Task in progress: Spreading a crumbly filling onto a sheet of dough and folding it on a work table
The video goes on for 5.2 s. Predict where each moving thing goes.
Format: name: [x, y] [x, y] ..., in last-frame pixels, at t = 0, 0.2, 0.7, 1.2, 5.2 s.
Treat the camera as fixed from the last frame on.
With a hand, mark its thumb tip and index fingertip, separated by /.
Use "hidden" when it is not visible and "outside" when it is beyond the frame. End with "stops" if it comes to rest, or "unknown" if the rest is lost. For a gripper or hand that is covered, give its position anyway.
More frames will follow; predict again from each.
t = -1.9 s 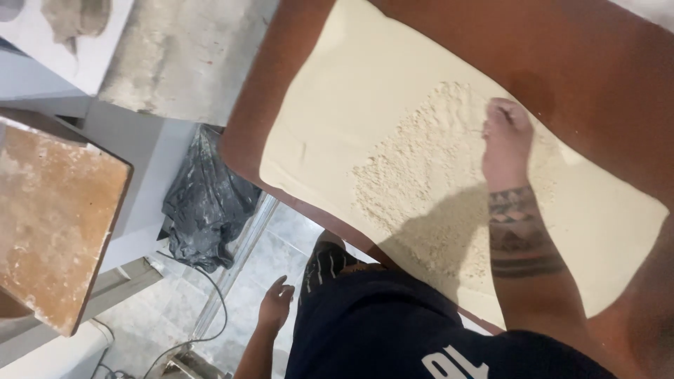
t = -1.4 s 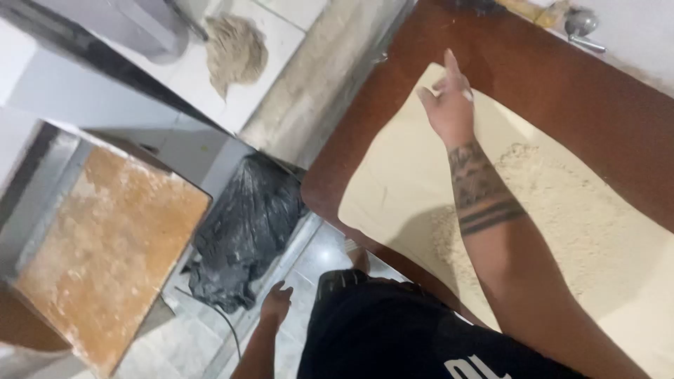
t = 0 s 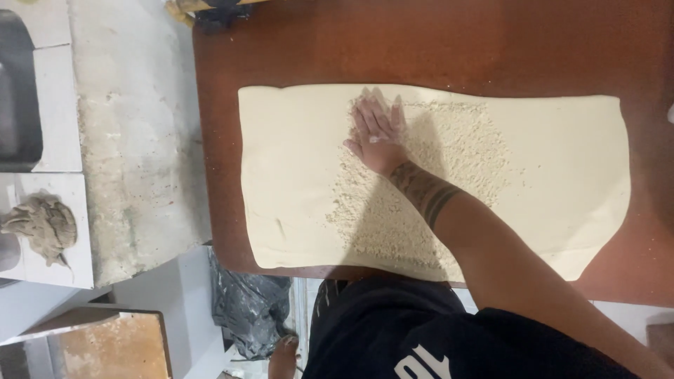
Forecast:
left hand: [296, 344]/[298, 337] [293, 329]/[292, 327] [289, 327]/[292, 319] [290, 326]/[290, 320] [284, 284]/[286, 283]
right hand: [347, 144]/[356, 110] [358, 162]/[369, 130] [387, 147]/[404, 118] [426, 145]/[455, 117] unknown

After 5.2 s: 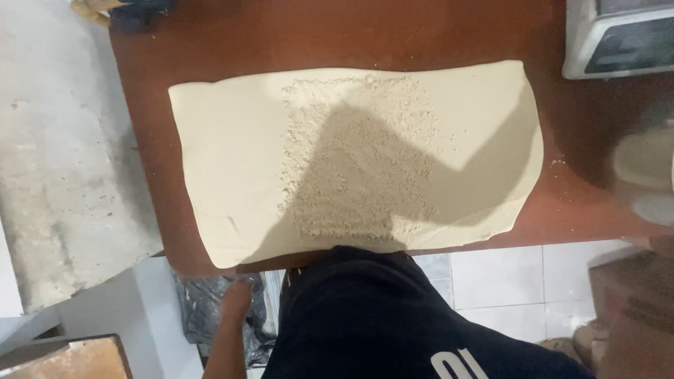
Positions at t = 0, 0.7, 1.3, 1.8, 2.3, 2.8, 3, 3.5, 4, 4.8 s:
small handful of crumbly filling: hidden [473, 113] [443, 114] [375, 108] [326, 101] [326, 97] [309, 133] [289, 151] hidden hidden
left hand: [248, 284]/[251, 284] [243, 310]/[247, 313] [238, 313]/[239, 305] [237, 310]/[238, 300] [244, 316]/[243, 308] [250, 319]/[247, 315] [250, 316]/[247, 311] [248, 311]/[243, 303] [236, 301]/[235, 295] [239, 306]/[235, 289]

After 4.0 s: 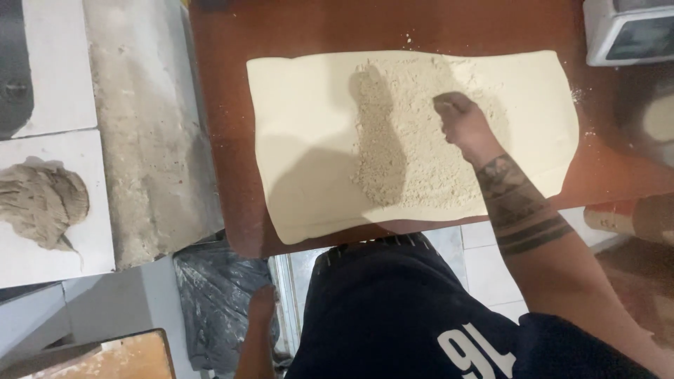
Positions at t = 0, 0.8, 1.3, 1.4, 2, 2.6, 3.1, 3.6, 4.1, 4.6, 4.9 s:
sheet of pale dough: [413, 140] [413, 140] [413, 140] [413, 140] [413, 140] [424, 135] [394, 131] [361, 135] [366, 137] [366, 137] [364, 143]
left hand: [275, 295]/[276, 287] [276, 302]/[273, 283] [289, 296]/[283, 281] [289, 297]/[286, 281] [458, 180]/[444, 175] [563, 166]/[553, 159] [486, 174]/[475, 169] [402, 185]/[391, 183] [375, 168]/[357, 164] [396, 63]/[376, 57] [376, 59]/[369, 48]
right hand: [438, 104]/[433, 108] [516, 89]/[505, 81] [463, 153]/[474, 137] [477, 150]/[484, 141] [553, 165]/[553, 169] [580, 75]/[560, 83] [497, 54]/[500, 49] [369, 72]/[375, 63] [377, 82]/[375, 76] [433, 69]/[447, 61] [430, 56]/[442, 59]

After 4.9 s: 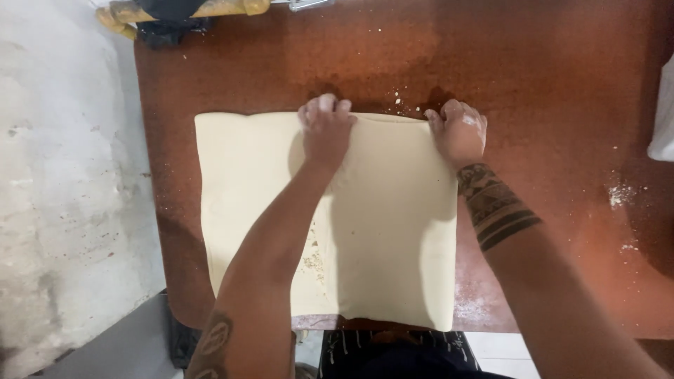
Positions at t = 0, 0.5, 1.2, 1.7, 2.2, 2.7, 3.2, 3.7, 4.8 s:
left hand: [355, 116]/[345, 104] [388, 143]/[388, 116] [371, 147]/[369, 123] [372, 155]/[371, 122] [375, 151]/[369, 124] [377, 304]/[383, 278] [388, 300]/[389, 276] [400, 312]/[403, 283] [379, 336]/[384, 307]
right hand: [427, 114]/[444, 118] [390, 152]/[396, 128] [425, 140]/[425, 128] [445, 158]/[444, 134] [413, 171]/[435, 134] [398, 226]/[427, 185] [406, 268]/[426, 238] [401, 302]/[411, 274] [378, 326]/[399, 304]

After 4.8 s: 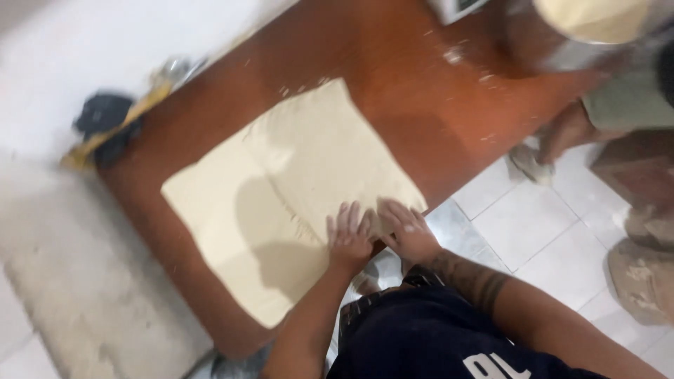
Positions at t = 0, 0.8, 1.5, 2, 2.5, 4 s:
left hand: [376, 233]/[365, 212] [389, 197]/[380, 191] [549, 44]/[514, 47] [553, 51]/[528, 63] [557, 49]/[516, 61] [574, 17]/outside
right hand: [379, 238]/[381, 211] [589, 3]/outside [535, 44]/[527, 59] [524, 13]/[513, 44] [511, 22]/[508, 40] outside

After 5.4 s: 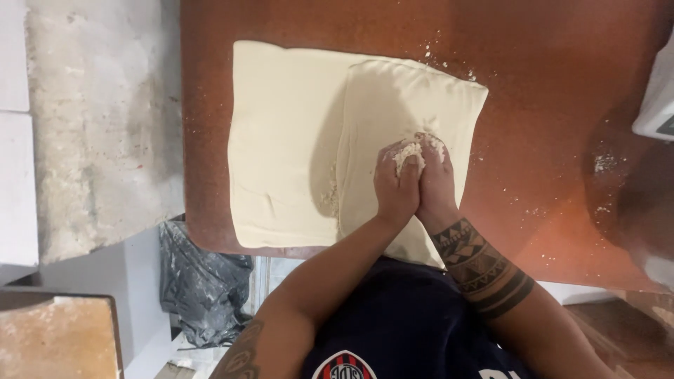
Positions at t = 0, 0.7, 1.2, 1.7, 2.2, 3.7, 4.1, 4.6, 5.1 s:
large lump of crumbly filling: [413, 154] [396, 144] [399, 140] [436, 142] [422, 156] [398, 177] [370, 211] [385, 235] [425, 220]
left hand: [411, 153]/[409, 146] [392, 148]/[386, 134] [395, 144]/[387, 133] [435, 140]/[428, 128] [427, 165]/[421, 153] [355, 237]/[331, 230] [400, 249]/[364, 241] [403, 248]/[372, 234] [421, 241]/[390, 220]
right hand: [415, 152]/[418, 142] [406, 119]/[399, 127] [405, 125]/[401, 123] [448, 133]/[436, 142] [431, 165]/[430, 159] [392, 192]/[392, 170] [368, 222]/[368, 207] [387, 251]/[384, 233] [423, 232]/[405, 217]

